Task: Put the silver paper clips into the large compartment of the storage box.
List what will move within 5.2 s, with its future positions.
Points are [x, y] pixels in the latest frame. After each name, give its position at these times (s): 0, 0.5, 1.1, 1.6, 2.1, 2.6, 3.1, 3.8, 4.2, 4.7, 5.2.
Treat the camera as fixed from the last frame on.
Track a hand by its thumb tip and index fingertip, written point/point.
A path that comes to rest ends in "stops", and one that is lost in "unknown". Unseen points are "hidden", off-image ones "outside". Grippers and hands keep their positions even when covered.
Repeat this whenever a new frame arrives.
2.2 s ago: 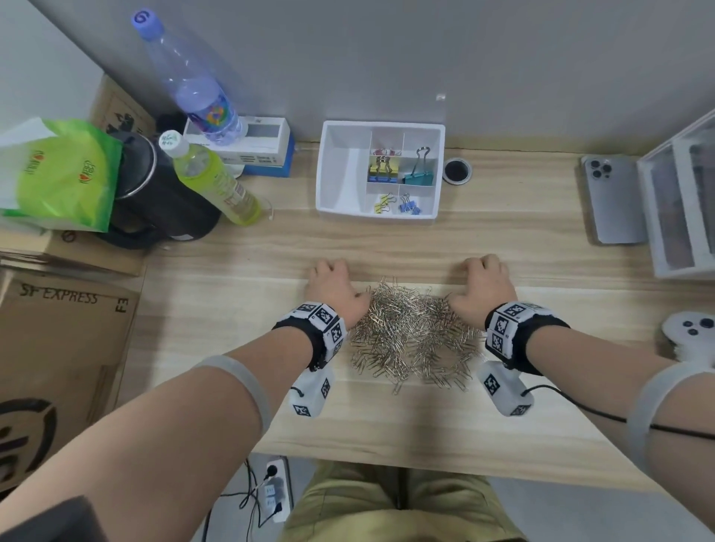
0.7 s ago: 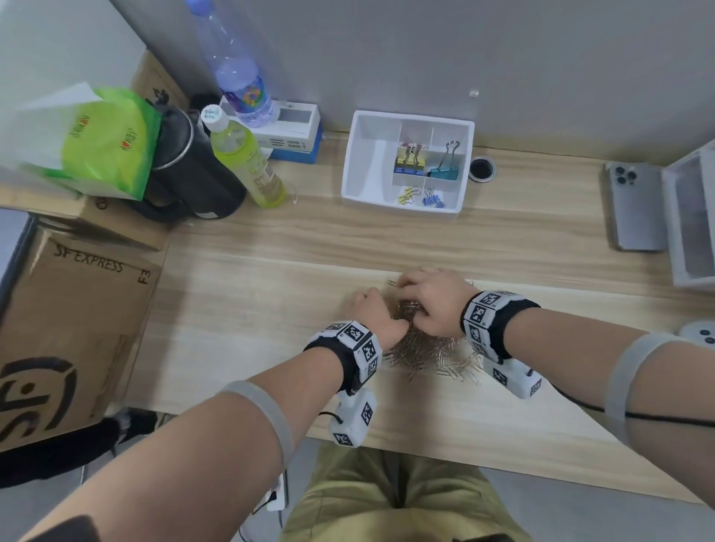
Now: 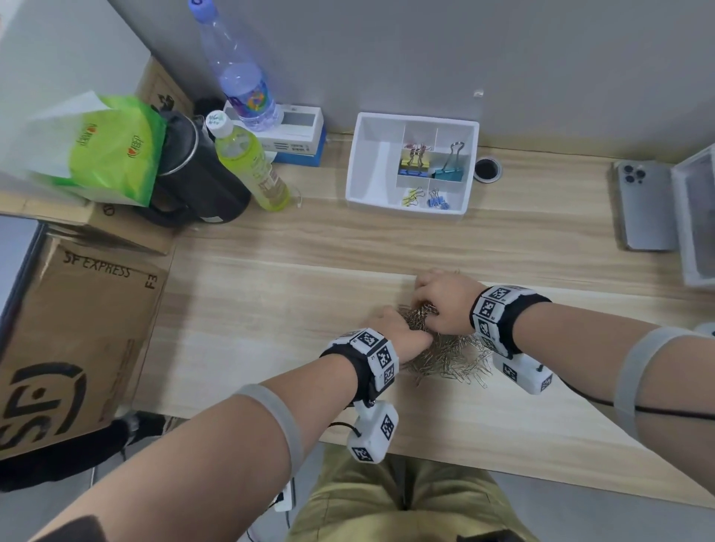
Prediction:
white compartment storage box: [412, 163] [412, 163] [412, 163] [378, 198] [337, 285] [343, 310] [364, 307] [372, 301] [375, 292] stops
pile of silver paper clips: [441, 346] [435, 346] [437, 336] [437, 336] [437, 336] [435, 336] [437, 342] [442, 354] [454, 348] [444, 370] [444, 370]
left hand: [428, 342]/[401, 331] [384, 329]/[379, 312] [350, 294]/[351, 296] [335, 251]/[333, 258] [286, 294]/[282, 290] [291, 325]/[291, 328] [313, 327]/[313, 330] [320, 321]/[322, 323] [324, 314]/[327, 316] [325, 317]/[329, 317] [330, 314]/[329, 317]
right hand: [428, 320]/[415, 309] [414, 336]/[402, 324] [415, 241]/[415, 208] [412, 254]/[410, 234] [388, 308]/[376, 277] [445, 359]/[447, 276] [428, 364]/[428, 288] [435, 329]/[421, 307] [446, 320]/[440, 312] [398, 328]/[390, 322] [393, 326]/[375, 318]

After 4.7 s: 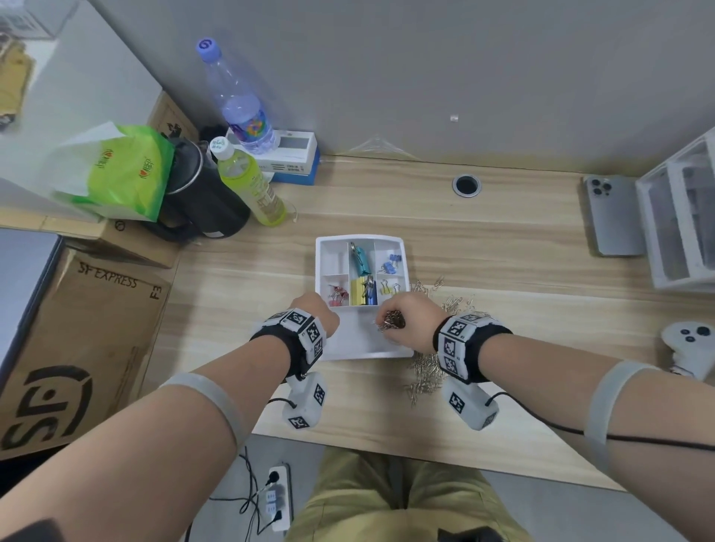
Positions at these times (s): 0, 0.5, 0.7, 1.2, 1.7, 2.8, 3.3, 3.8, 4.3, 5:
white compartment storage box: [363, 296] [361, 297] [355, 302] [342, 315] [352, 315] [368, 308] [367, 308] [364, 312] [356, 316] [356, 318]
pile of silver paper clips: [428, 363] [428, 363] [431, 354] [439, 343] [420, 344] [435, 354] [435, 336] [439, 349] [431, 361] [437, 360]
left hand: [318, 322]/[321, 322] [323, 319]/[321, 321] [316, 319]/[312, 322] [301, 326]/[296, 331] [309, 329]/[307, 334] [327, 327]/[325, 331] [329, 327]/[326, 332] [321, 328]/[318, 332] [309, 334]/[310, 330] [314, 333]/[310, 335]
right hand: [386, 331]/[378, 325] [381, 328]/[364, 321] [411, 311]/[406, 284] [462, 379]/[454, 300] [417, 379]/[418, 300] [435, 325]/[423, 323] [383, 350]/[368, 343] [440, 307]/[444, 281] [418, 322]/[406, 296] [443, 321]/[431, 295]

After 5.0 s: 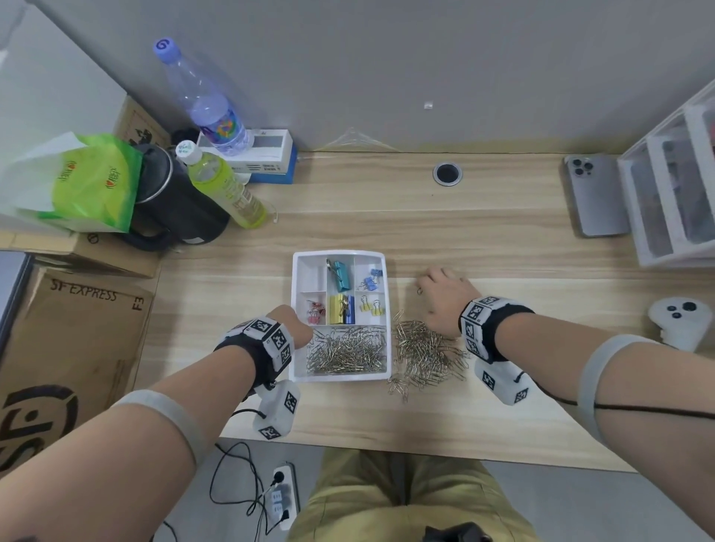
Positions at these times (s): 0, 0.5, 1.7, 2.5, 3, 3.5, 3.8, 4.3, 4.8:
white compartment storage box: [341, 316] [341, 316] [341, 317] [342, 316] [342, 317] [354, 317] stops
pile of silver paper clips: [426, 353] [428, 351] [428, 351] [427, 348] [420, 349] [417, 346] [417, 350] [434, 349] [422, 375]
left hand: [299, 335]/[296, 337] [300, 335]/[297, 338] [302, 333]/[298, 340] [302, 333]/[297, 341] [302, 332]/[298, 341] [310, 337]/[308, 342] [312, 337]/[311, 340] stops
right hand: [429, 313]/[417, 288] [451, 310]/[451, 289] [486, 314]/[476, 315] [467, 363]/[441, 316] [433, 370]/[419, 305] [419, 362]/[407, 315] [420, 348]/[409, 332] [430, 335]/[425, 327] [395, 342]/[385, 333]

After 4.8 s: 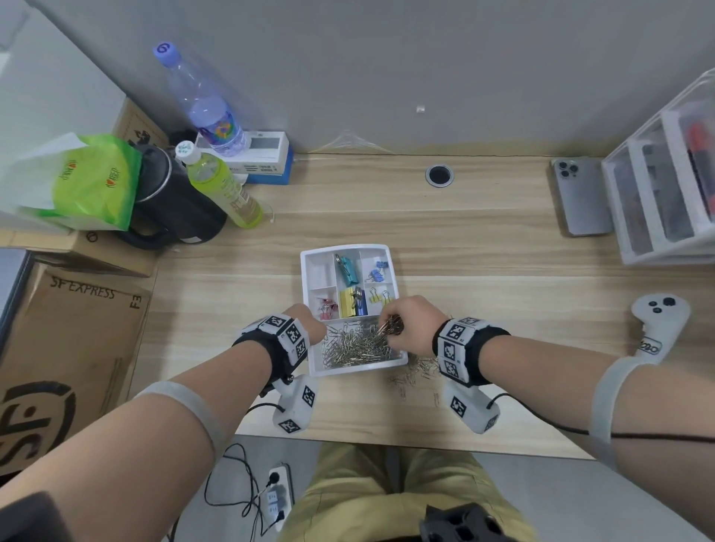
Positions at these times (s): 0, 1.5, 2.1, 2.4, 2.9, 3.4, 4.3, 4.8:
white compartment storage box: [352, 310] [324, 318] [325, 318] [324, 319] [327, 320] [343, 318] [360, 312] [358, 312]
pile of silver paper clips: [416, 369] [426, 327] [426, 334] [416, 334] [419, 334] [409, 334] [423, 324] [432, 321]
left hand: [311, 333]/[311, 332] [285, 333]/[280, 341] [284, 334]/[280, 340] [284, 334]/[280, 340] [285, 334]/[282, 340] [298, 337]/[299, 339] [310, 338]/[317, 335] [311, 339]/[317, 336]
right hand: [389, 338]/[379, 328] [401, 378]/[387, 376] [425, 399]/[429, 406] [427, 340]/[427, 338] [427, 362]/[418, 305] [400, 361]/[399, 308] [420, 331]/[414, 326] [367, 352]/[363, 338]

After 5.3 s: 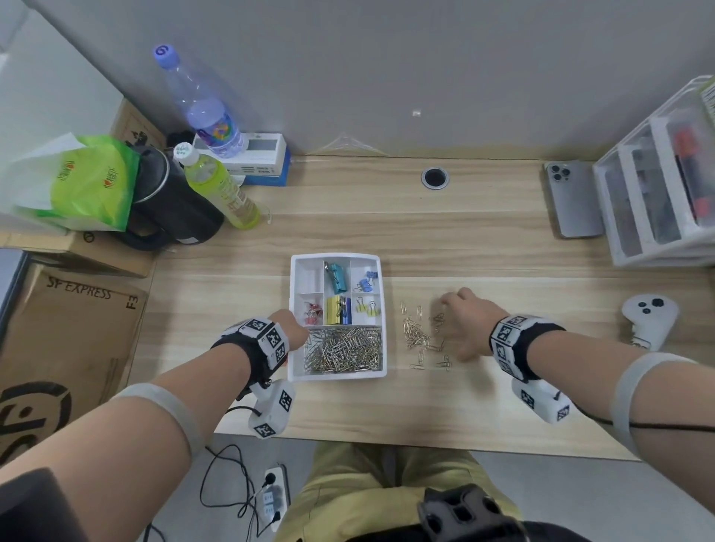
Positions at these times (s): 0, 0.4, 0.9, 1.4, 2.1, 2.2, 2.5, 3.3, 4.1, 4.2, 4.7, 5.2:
pile of silver paper clips: [423, 335] [413, 335] [412, 334] [411, 335] [409, 341] [408, 341] [410, 337] [391, 328] [421, 335] [421, 335] [414, 343] [412, 340]
right hand: [455, 356]/[443, 300] [425, 345]/[415, 321] [474, 359]/[479, 373] [421, 344]/[421, 326] [401, 365]/[395, 327] [399, 364]/[395, 328] [406, 345]/[401, 338] [382, 340]/[378, 338] [449, 327]/[443, 312] [439, 333]/[434, 321] [402, 372]/[405, 331] [405, 348]/[403, 328]

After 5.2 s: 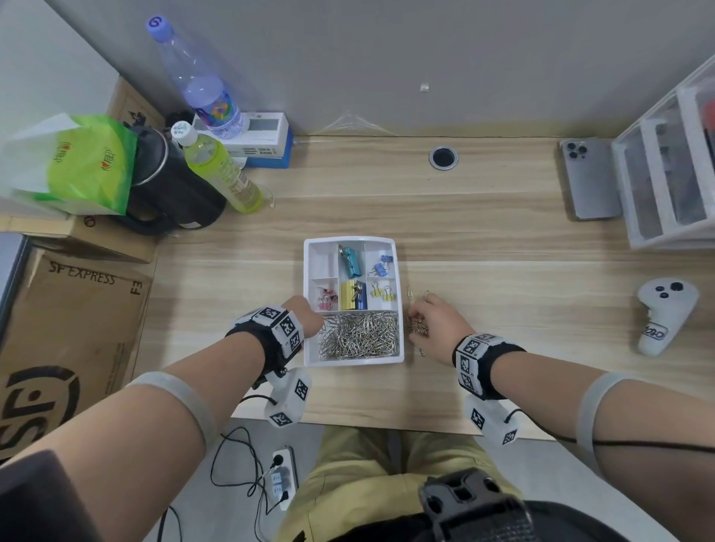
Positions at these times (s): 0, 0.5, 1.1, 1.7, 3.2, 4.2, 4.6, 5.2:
right hand: [411, 333]/[409, 313] [414, 355]/[408, 313] [406, 337]/[407, 312] [414, 331]/[409, 332] [428, 297]/[405, 295] [419, 341]/[432, 330] [425, 335]/[421, 327] [441, 324]/[424, 326]

